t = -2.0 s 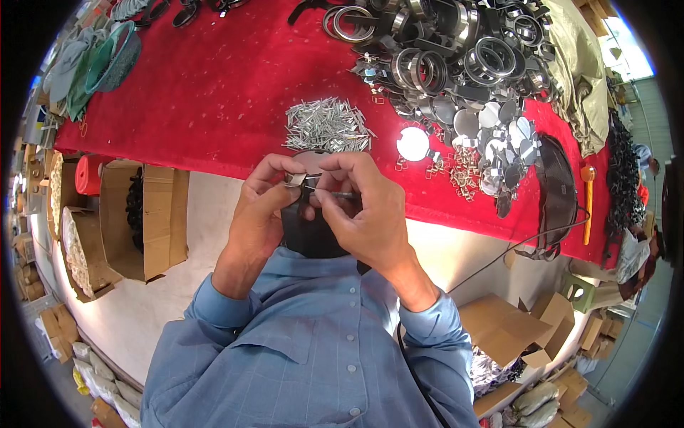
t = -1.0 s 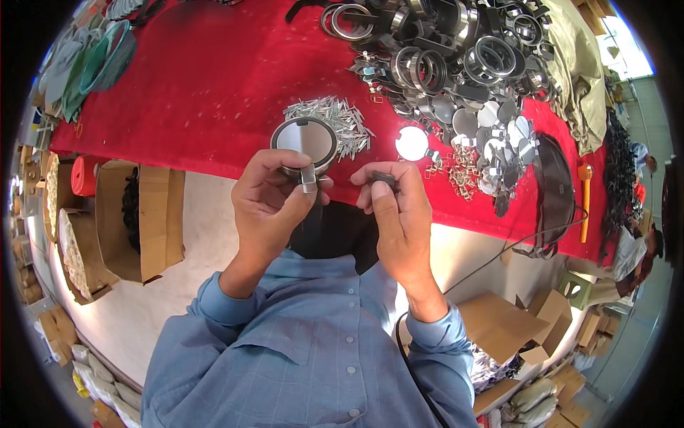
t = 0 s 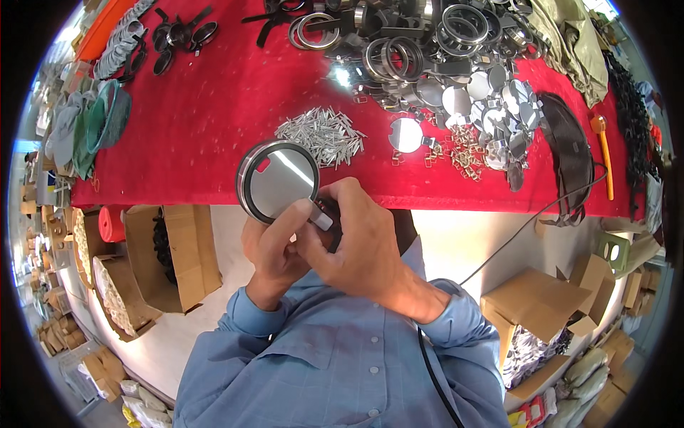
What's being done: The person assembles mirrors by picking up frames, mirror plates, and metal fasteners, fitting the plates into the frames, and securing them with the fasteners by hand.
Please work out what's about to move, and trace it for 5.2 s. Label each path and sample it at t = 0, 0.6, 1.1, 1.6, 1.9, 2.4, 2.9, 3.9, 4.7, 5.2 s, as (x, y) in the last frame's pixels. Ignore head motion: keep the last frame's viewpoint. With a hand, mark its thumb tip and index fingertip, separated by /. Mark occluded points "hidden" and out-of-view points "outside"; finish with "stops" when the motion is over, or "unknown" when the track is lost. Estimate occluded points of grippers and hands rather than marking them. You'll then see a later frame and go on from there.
round mirror with black handled frame: (279, 181) (290, 170) (168, 67) (166, 79) stops
ring frame with black handle: hidden hidden hidden (274, 4) (263, 10) (232, 55) (323, 122) (374, 173) (348, 191) (364, 211)
round mirror plate with tab: (405, 135) (405, 135) (405, 135) (395, 148) (402, 153) (405, 139) (406, 134) (381, 168) (349, 193) (364, 213)
small black hand tool: (330, 212) (338, 203) (429, 146) (432, 152) (434, 155) (426, 160) (450, 176) (408, 236) (380, 242) (416, 210)
left hand: (319, 217)/(304, 201) (324, 207)/(314, 187) (189, 83)/(169, 64) (264, 35)/(249, 14) (265, 30)/(262, 34) (223, 61)/(231, 70) (303, 158)/(318, 141) (384, 234)/(376, 202) (333, 197)/(354, 194) (361, 216)/(372, 194)
right hand: (300, 230)/(325, 198) (317, 212)/(333, 193) (425, 148)/(432, 134) (421, 155)/(419, 143) (426, 152)/(429, 144) (411, 159)/(427, 150) (430, 164)/(434, 162) (389, 215)/(392, 210) (363, 247)/(362, 238) (381, 198)/(379, 183)

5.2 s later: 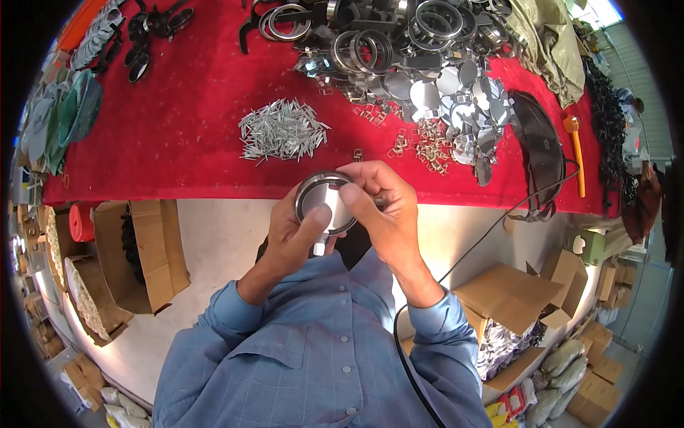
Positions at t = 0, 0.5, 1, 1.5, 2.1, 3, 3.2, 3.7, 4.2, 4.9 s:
ring frame with black handle: (326, 202) (329, 201) (329, 199) (341, 202) (295, 180) (295, 176) (296, 172) (296, 164) (280, 164) (308, 184)
round mirror plate with tab: (326, 205) (329, 203) (330, 201) (342, 202) (298, 178) (297, 174) (298, 171) (297, 162) (281, 161) (315, 175)
small black hand tool: (379, 202) (381, 204) (380, 198) (384, 194) (377, 165) (399, 169) (404, 165) (395, 169) (382, 166) (358, 224)
small brass wire clip: hidden hidden hidden hidden hidden (369, 163) (370, 161) (367, 157) (366, 151) (314, 192)
small brass wire clip: (358, 155) (358, 155) (358, 155) (358, 155) (357, 160) (361, 169) stops
left hand: (323, 208)/(335, 186) (302, 189)/(344, 192) (319, 196)/(336, 183) (323, 232)/(323, 183) (288, 220)/(297, 199) (287, 215)/(295, 193) (294, 217)/(297, 191) (302, 209)/(296, 181) (283, 206)/(280, 178) (302, 198)/(311, 177)
right hand: (344, 190)/(341, 175) (346, 199)/(343, 171) (354, 192)/(344, 169) (359, 180)/(351, 177) (365, 161)/(366, 146) (379, 164)/(382, 146) (383, 161)/(389, 143) (383, 160)/(385, 153) (378, 161)/(370, 147) (327, 209)/(321, 196)

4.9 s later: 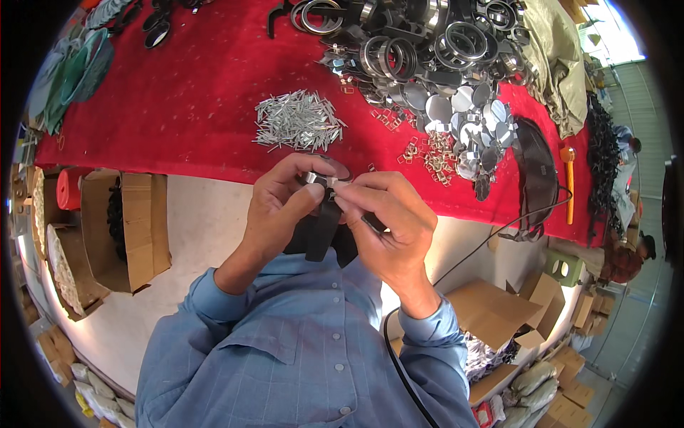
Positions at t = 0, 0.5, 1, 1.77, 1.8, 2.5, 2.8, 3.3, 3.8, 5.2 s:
ring frame with black handle: (326, 175) (318, 180) (299, 174) (309, 171) (309, 171) (309, 169) (306, 170) (313, 171) (274, 143) (239, 101)
round mirror plate with tab: (332, 168) (324, 172) (302, 165) (313, 165) (313, 165) (313, 163) (310, 164) (316, 166) (276, 141) (241, 94)
small black hand tool: (373, 220) (404, 167) (355, 127) (365, 203) (363, 202) (352, 200) (335, 210) (344, 208) (367, 185) (368, 178)
small brass wire clip: (332, 184) (319, 187) (298, 182) hidden hidden hidden hidden hidden hidden hidden
thin silver metal pin: hidden hidden (338, 126) (315, 184) (314, 184) (304, 184) (299, 185) (308, 188) (304, 183) hidden
left hand: (316, 189)/(328, 170) (304, 185)/(318, 173) (282, 182)/(296, 168) (284, 185)/(295, 166) (285, 185)/(295, 166) (286, 185)/(294, 165) (284, 187)/(293, 168) (298, 193)/(302, 171) (287, 193)/(279, 164) (268, 141)/(244, 93)
right hand: (343, 203)/(342, 189) (373, 158)/(374, 145) (351, 127)/(355, 124) (332, 187)/(334, 177) (328, 188)/(330, 178) (318, 190)/(318, 180) (313, 194)/(315, 182) (319, 196)/(320, 185) (355, 174)/(339, 161) (359, 175)/(364, 163)

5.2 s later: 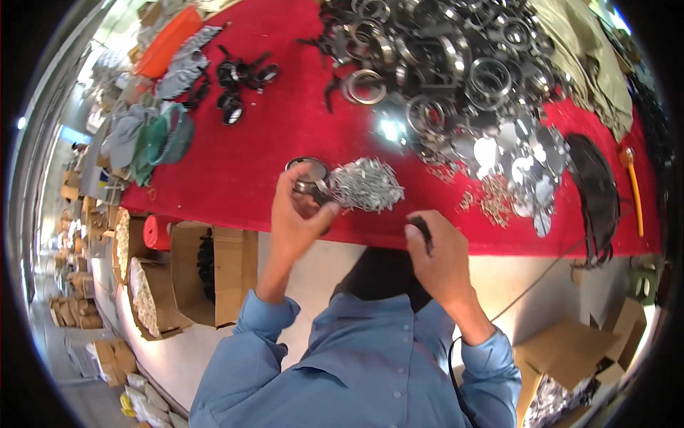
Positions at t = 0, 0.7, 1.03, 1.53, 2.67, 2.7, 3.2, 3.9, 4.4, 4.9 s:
ring frame with black handle: (307, 174) (266, 65) (266, 65) (266, 65) (266, 65) (266, 65) (266, 65) hidden hidden hidden
round mirror plate with tab: (307, 170) (267, 64) (267, 64) (267, 64) (267, 64) (267, 64) hidden hidden hidden hidden
ring frame with black handle: (345, 73) (335, 70) (315, 80) (310, 163) (379, 204) (379, 206) (397, 218) (398, 225) (394, 240) (406, 258)
round mirror plate with tab: hidden hidden hidden (491, 173) (428, 193) (427, 193) (407, 205) (403, 222) (397, 241) (409, 259)
small black hand tool: (421, 230) (428, 220) (457, 205) hidden (466, 211) (466, 212) (454, 246) (426, 277) (457, 251) (450, 256)
left hand: (336, 205)/(310, 168) (325, 83)/(317, 72) (307, 87)/(304, 86) (303, 189)/(317, 167) (366, 236)/(372, 211) (367, 237)/(374, 213) (405, 268)/(408, 224) (402, 257)/(406, 232) (385, 252)/(400, 231) (397, 284)/(407, 254)
right hand: (412, 228)/(416, 217) (414, 220)/(429, 198) (446, 201)/(456, 186) (486, 174)/(494, 164) (442, 208)/(450, 205) (442, 209)/(449, 204) (430, 236)/(432, 228) (411, 266)/(412, 259) (430, 236)/(435, 216) (422, 248)/(419, 242)

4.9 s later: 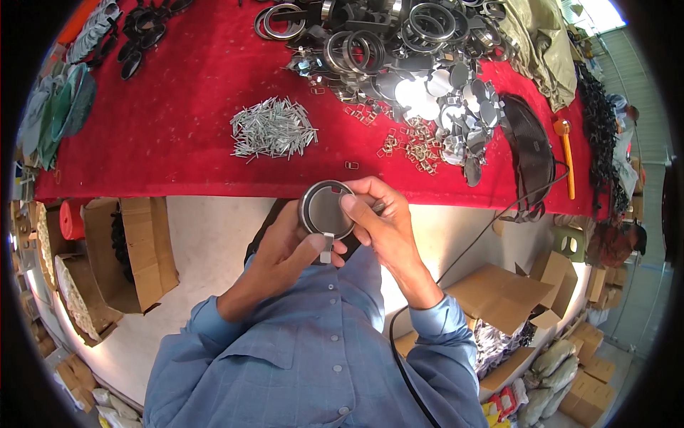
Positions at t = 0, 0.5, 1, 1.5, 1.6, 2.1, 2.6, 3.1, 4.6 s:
ring frame with black handle: (328, 210) (305, 193) (304, 177) (314, 190) (316, 190) (299, 199) (254, 198) (261, 193) (303, 173)
round mirror plate with tab: (330, 211) (306, 189) (306, 172) (321, 181) (323, 182) (304, 192) (259, 191) (263, 185) (304, 168)
small black hand tool: (378, 207) (388, 180) (367, 184) (354, 226) (352, 224) (366, 185) (287, 163) (317, 177) (345, 213)
small brass wire clip: (352, 165) (352, 165) (342, 170) (318, 194) (320, 194) (295, 205) (247, 205) hidden hidden
thin silver metal pin: hidden hidden hidden hidden hidden hidden hidden (316, 138) (301, 194)
left hand: (319, 241)/(328, 205) (295, 232)/(301, 205) (297, 207)/(302, 181) (307, 195)/(315, 176) (310, 198)/(318, 179) (281, 204)/(293, 191) (233, 208)/(246, 190) (241, 206)/(251, 185) (292, 199)/(293, 175)
right hand: (346, 198)/(341, 192) (370, 165)/(380, 172) (351, 173)/(354, 166) (340, 212)/(333, 195) (339, 212)/(332, 193) (336, 180)/(336, 168) (290, 164)/(290, 156) (315, 178)/(315, 162) (312, 200)/(311, 197)

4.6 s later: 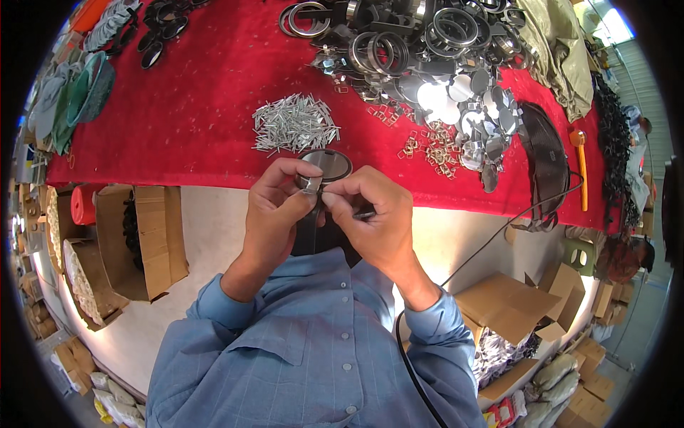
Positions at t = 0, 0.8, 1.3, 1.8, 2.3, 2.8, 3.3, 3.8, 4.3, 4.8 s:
ring frame with black handle: (325, 170) (294, 153) (293, 156) (245, 104) hidden hidden hidden hidden hidden hidden
round mirror plate with tab: (326, 165) (297, 153) (299, 157) (246, 99) hidden hidden hidden hidden hidden hidden
ring frame with black handle: hidden hidden (315, 19) (315, 19) (315, 19) (313, 20) (191, 50) (232, 82) (213, 122) (354, 173)
ring frame with black handle: hidden hidden (304, 21) (304, 21) (304, 21) (306, 23) (262, 75) stops
round mirror plate with tab: hidden hidden hidden hidden hidden (415, 99) (384, 125) (378, 143) (377, 152) (387, 152)
small black hand tool: (364, 212) (348, 191) (331, 206) (344, 188) (373, 172) (400, 158) (424, 146) (415, 162) (410, 178) (422, 188)
left hand: (313, 195)/(315, 171) (322, 200)/(314, 174) (329, 203)/(322, 178) (272, 150)/(247, 104) (224, 30)/(224, 2) (290, 25)/(287, 25) (202, 51)/(178, 73) (257, 101)/(237, 57) (204, 107)/(187, 102) (313, 162)/(339, 164)
right hand: (332, 198)/(332, 194) (313, 207)/(341, 176) (308, 209)/(331, 193) (334, 189)/(345, 175) (412, 129)/(432, 122) (419, 124)/(426, 129) (407, 134)/(408, 134) (398, 157)/(399, 151) (394, 173)/(401, 169) (401, 176)/(406, 176)

